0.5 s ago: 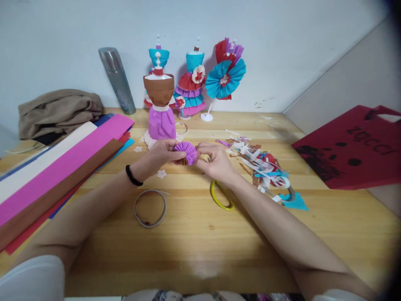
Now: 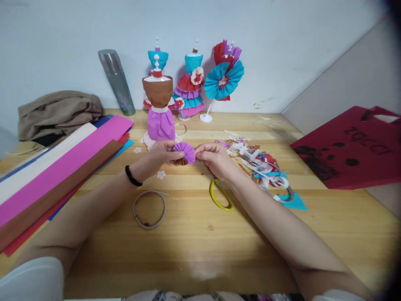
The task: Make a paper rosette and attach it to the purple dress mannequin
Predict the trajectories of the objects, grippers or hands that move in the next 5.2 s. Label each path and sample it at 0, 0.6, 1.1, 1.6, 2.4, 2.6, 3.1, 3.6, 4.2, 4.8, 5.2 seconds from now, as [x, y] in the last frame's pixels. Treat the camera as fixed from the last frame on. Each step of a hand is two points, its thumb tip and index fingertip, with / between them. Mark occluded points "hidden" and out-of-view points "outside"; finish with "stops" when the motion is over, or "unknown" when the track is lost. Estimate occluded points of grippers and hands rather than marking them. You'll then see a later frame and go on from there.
left hand: [187, 155]/[187, 155] [190, 157]/[186, 158] [190, 157]/[185, 159] [190, 157]/[186, 158] [190, 159]/[187, 160] [190, 156]/[187, 157] [190, 157]/[188, 153] [189, 150]/[188, 156] [184, 139]/[185, 154] [183, 137]/[184, 155] [178, 139]/[176, 154]
right hand: [196, 156]/[194, 156] [195, 156]/[193, 156] [194, 156]/[193, 157] [193, 153]/[194, 154] [190, 154]/[193, 158] [189, 157]/[193, 158] [187, 160]/[190, 155] [195, 157]/[194, 155] [188, 159]/[193, 157] [187, 157]/[187, 155] [186, 159]/[185, 158]

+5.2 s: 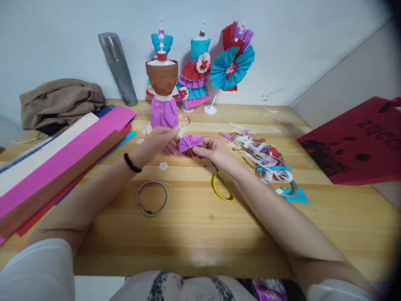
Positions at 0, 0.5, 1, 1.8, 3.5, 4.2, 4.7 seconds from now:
purple and brown paper rosette: [190, 145] [181, 165] [178, 166] [181, 166] stops
left hand: [182, 129]/[179, 145] [150, 148]/[148, 150] unknown
right hand: [189, 150]/[188, 149] [187, 167]/[181, 166] [192, 161]/[186, 159] [199, 128]/[195, 128] [197, 144]/[194, 147] [179, 152]/[187, 153] [181, 150]/[188, 155]

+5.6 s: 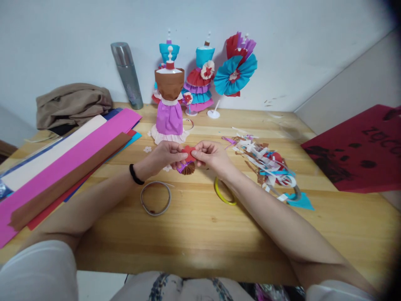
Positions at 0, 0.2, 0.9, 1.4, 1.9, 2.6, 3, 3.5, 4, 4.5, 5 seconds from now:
small red paper flower: [189, 154] [189, 154] [191, 153] [190, 150] [192, 155] [188, 162] stops
left hand: [192, 155]/[185, 160] [191, 155]/[185, 162] [195, 151]/[187, 160] [193, 154]/[186, 157] [182, 153]/[186, 155] [189, 160]/[188, 158] [182, 157]/[183, 154] [177, 154]/[180, 152] [176, 154]/[178, 158] [178, 158]/[177, 163] [181, 157]/[176, 164]
right hand: [188, 152]/[195, 154] [188, 152]/[194, 154] [190, 147]/[193, 158] [187, 152]/[192, 154] [192, 146]/[195, 158] [187, 161]/[192, 163] [191, 163]/[190, 165] [189, 161]/[189, 162] [197, 156]/[194, 159] [188, 168]/[184, 160] [189, 165]/[187, 162]

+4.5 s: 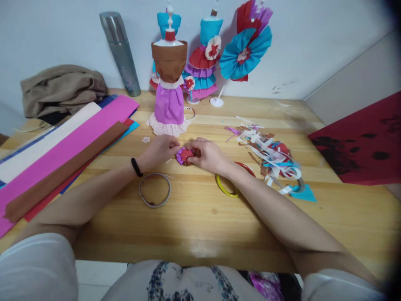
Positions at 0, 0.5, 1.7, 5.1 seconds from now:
thin roll of double-sided tape: [155, 190] [155, 190] [155, 190] [212, 145]
left hand: [177, 149]/[177, 154] [181, 148]/[176, 155] [165, 156]/[165, 157] [197, 126]/[203, 123]

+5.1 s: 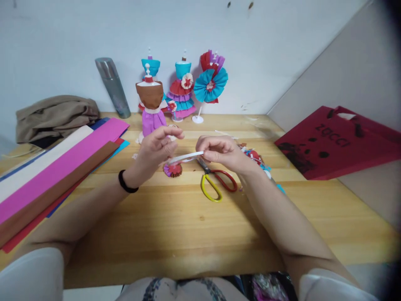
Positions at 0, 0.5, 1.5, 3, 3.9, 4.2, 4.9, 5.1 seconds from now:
thin roll of double-sided tape: [186, 156] [194, 148] [186, 153] [186, 153] [177, 117] [173, 114] [192, 126] [195, 123]
scissors with yellow and red handles: [214, 179] [214, 179] [214, 179] [214, 179] [214, 179] [214, 179] [219, 173] [226, 170]
left hand: [176, 142]/[182, 140] [173, 137]/[173, 153] [180, 155]/[176, 161] [180, 155]/[176, 163] [150, 125]/[145, 138] [152, 119]/[144, 133] [176, 127]/[168, 138] [181, 123]/[174, 131]
right hand: [202, 157]/[202, 160] [209, 148]/[211, 153] [205, 141]/[204, 135] [196, 160]/[186, 151] [206, 147]/[208, 150] [213, 146]/[214, 152] [218, 176]/[215, 165] [222, 177]/[220, 162]

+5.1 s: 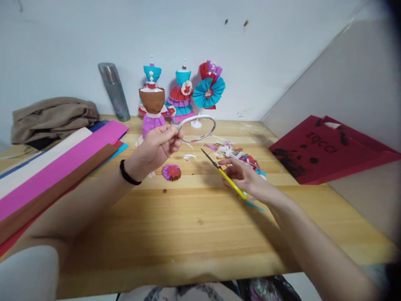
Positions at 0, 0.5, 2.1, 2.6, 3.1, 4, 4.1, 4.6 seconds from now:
thin roll of double-sided tape: [196, 128] [223, 132] [214, 118] [212, 119] [210, 121] [214, 126] [214, 126] [211, 127]
scissors with yellow and red handles: [224, 174] [235, 172] hidden [202, 173] stops
left hand: [182, 128]/[175, 135] [209, 128]/[206, 133] [191, 114]/[191, 123] [191, 113]/[191, 125] [192, 116]/[193, 126] [194, 122]/[195, 130] stops
right hand: [221, 180]/[218, 166] [232, 176]/[229, 162] unknown

